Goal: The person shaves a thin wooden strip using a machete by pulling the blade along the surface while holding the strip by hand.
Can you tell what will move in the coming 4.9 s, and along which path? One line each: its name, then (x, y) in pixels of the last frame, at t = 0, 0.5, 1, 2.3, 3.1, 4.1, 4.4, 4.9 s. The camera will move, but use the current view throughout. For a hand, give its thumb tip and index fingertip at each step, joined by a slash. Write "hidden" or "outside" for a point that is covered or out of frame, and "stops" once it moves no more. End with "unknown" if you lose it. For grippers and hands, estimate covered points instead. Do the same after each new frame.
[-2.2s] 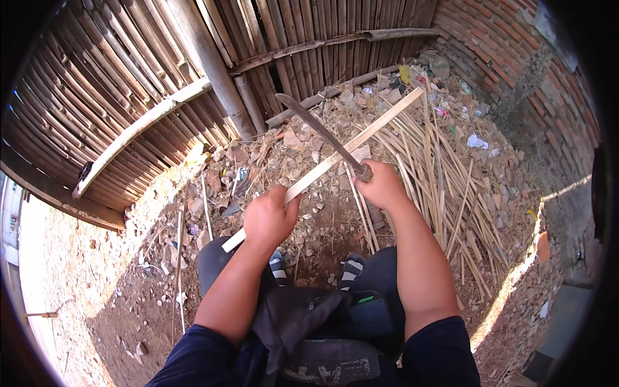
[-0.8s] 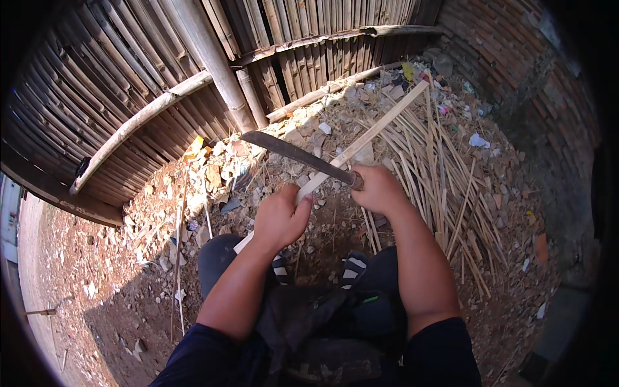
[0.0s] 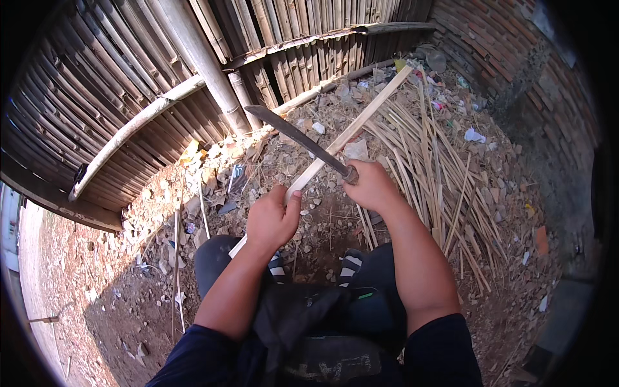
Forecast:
machete: (305, 141) (311, 145) (294, 156) (318, 145) (318, 141) (302, 153) (300, 151) (306, 144)
thin pale wooden strip: (324, 159) (327, 168) (336, 155) (334, 161) (328, 140) (339, 154) (335, 153) (331, 156)
left hand: (297, 193)/(285, 203) (303, 195)/(289, 207) (305, 198)/(295, 204) (302, 198)/(293, 210) (306, 193)/(297, 189) (299, 188)/(289, 185) stops
right hand: (346, 183)/(344, 165) (351, 186)/(351, 178) (345, 185)/(346, 172) (356, 188)/(359, 176) (356, 178)/(364, 168) (349, 185)/(353, 170) (350, 184)/(352, 170) (348, 185)/(348, 167)

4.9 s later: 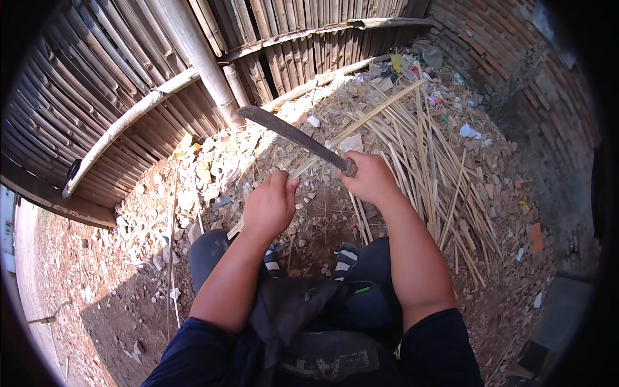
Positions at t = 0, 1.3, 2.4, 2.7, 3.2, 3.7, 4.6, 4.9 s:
machete: (300, 137) (293, 155) (283, 173) (292, 168) (314, 151) (287, 171) (293, 155) (296, 159)
thin pale wooden strip: (326, 150) (329, 168) (308, 186) (310, 186) (313, 196) (309, 193) (307, 186) (309, 191)
left hand: (295, 181)/(284, 177) (292, 215)/(291, 222) (300, 245)/(288, 237) (301, 248)/(289, 239) stops
right hand: (343, 179)/(342, 161) (339, 192)/(341, 176) (337, 199)/(334, 186) (340, 195)/(340, 180) (343, 191)/(344, 174) (342, 196)/(339, 181) (337, 188)/(342, 178) (343, 190)/(345, 180)

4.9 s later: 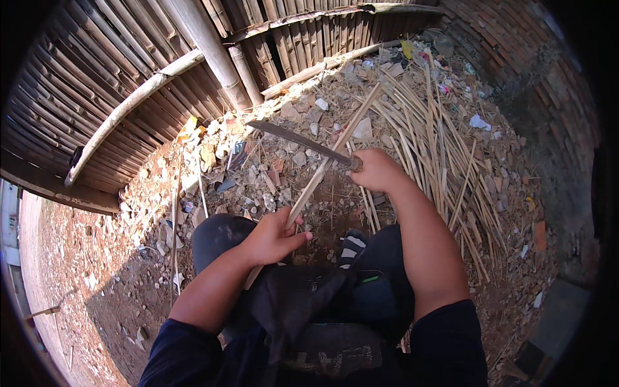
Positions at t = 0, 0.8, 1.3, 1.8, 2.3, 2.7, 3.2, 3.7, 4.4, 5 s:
machete: (305, 141) (316, 132) (292, 159) (286, 161) (305, 133) (291, 159) (279, 163) (274, 175) (283, 153) (281, 152)
thin pale wooden strip: (317, 175) (318, 176) (319, 175) (311, 174) (311, 175) (314, 171) (309, 164) (306, 166) stops
left hand: (308, 238)/(296, 227) (306, 237)/(296, 227) (308, 235)/(297, 226) (307, 230)/(295, 221) (305, 222)/(295, 223) (306, 215)/(297, 222) (307, 219)/(295, 217) stops
right hand: (353, 175)/(354, 164) (351, 179)/(351, 167) (349, 188)/(349, 170) (340, 195)/(338, 181) (355, 170)/(355, 162) (344, 187)/(342, 175) (336, 184)/(336, 175) (337, 184)/(335, 170) (338, 178)/(335, 162) (337, 176)/(334, 159)

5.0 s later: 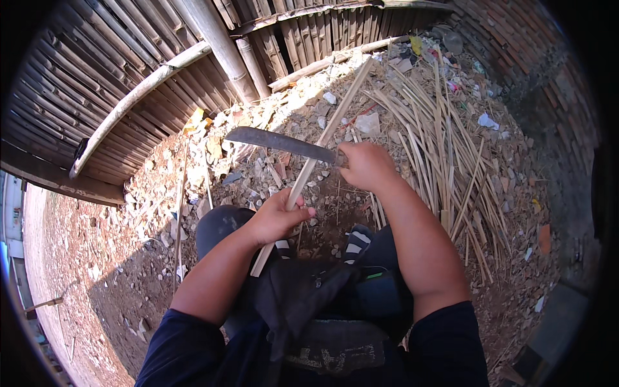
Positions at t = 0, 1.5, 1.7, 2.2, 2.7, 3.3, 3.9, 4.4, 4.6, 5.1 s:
machete: (288, 144) (282, 143) (298, 136) (291, 141) (291, 138) (289, 140) (290, 140) (290, 143) (299, 132) (301, 128)
thin pale wooden strip: (312, 161) (311, 154) (316, 161) (315, 157) (315, 155) (315, 153) (316, 152) (316, 148) (318, 147) (310, 145)
left hand: (314, 212)/(300, 206) (312, 213)/(298, 203) (316, 212)/(302, 202) (314, 215)/(299, 206) (313, 212)/(298, 206) (312, 208)/(299, 205) (302, 192)/(299, 203) (299, 190)/(306, 201) (299, 188)/(306, 201) (303, 193)/(303, 192)
right hand: (344, 170)/(342, 153) (340, 170)/(341, 158) (347, 167)/(346, 158) (347, 168)/(349, 154) (345, 167)/(348, 155) (346, 167)/(346, 154) (347, 167)/(347, 153) (343, 170)/(345, 153) (352, 164)/(352, 149) (352, 164)/(355, 145)

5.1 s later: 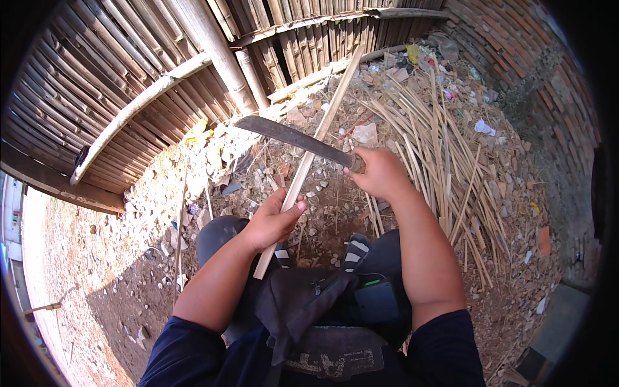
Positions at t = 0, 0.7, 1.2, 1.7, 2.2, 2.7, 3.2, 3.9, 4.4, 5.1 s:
machete: (300, 139) (289, 165) (287, 172) (321, 126) (292, 163) (287, 154) (290, 156) (274, 169) (284, 166) (282, 175)
thin pale wooden strip: (309, 157) (309, 162) (316, 169) (324, 179) (315, 175) (313, 171) stops
left hand: (303, 203)/(302, 202) (309, 209)/(300, 211) (312, 214)/(301, 217) (314, 226)/(305, 226) (310, 220)/(301, 220) (311, 222)/(303, 222) (307, 219)/(298, 217) stops
right hand: (350, 175)/(353, 156) (342, 189)/(342, 172) (340, 195)/(343, 180) (351, 177)/(354, 169) (340, 192)/(343, 184) (341, 183)/(339, 170) (337, 190)/(337, 178) (329, 196)/(326, 185) (338, 192)/(333, 179) (334, 198)/(334, 181)

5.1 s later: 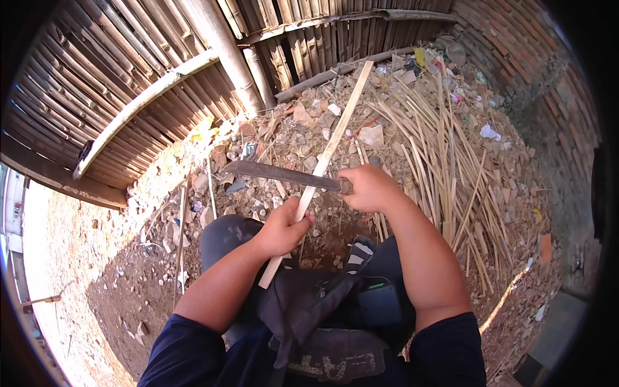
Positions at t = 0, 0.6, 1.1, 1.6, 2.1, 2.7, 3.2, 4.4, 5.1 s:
machete: (288, 175) (304, 144) (294, 155) (295, 155) (303, 141) (342, 114) (311, 141) (321, 117) (265, 199)
thin pale wooden strip: (319, 170) (319, 164) (322, 170) (319, 173) (319, 167) (333, 172) (337, 155) (338, 143) (308, 183)
left hand: (311, 217)/(304, 217) (312, 221)/(306, 219) (310, 218)/(303, 217) (312, 224)/(304, 222) (309, 222)/(302, 220) (312, 228)/(302, 224) (308, 211)/(305, 199) (300, 175)/(285, 173) (249, 251)/(240, 256)
right hand: (341, 200)/(341, 182) (350, 181)/(351, 165) (347, 187)/(340, 172) (350, 185)/(346, 170) (350, 185)/(345, 173) (367, 173)/(368, 166) (356, 181)/(364, 166) (356, 167)/(361, 154) (328, 218)/(324, 206)

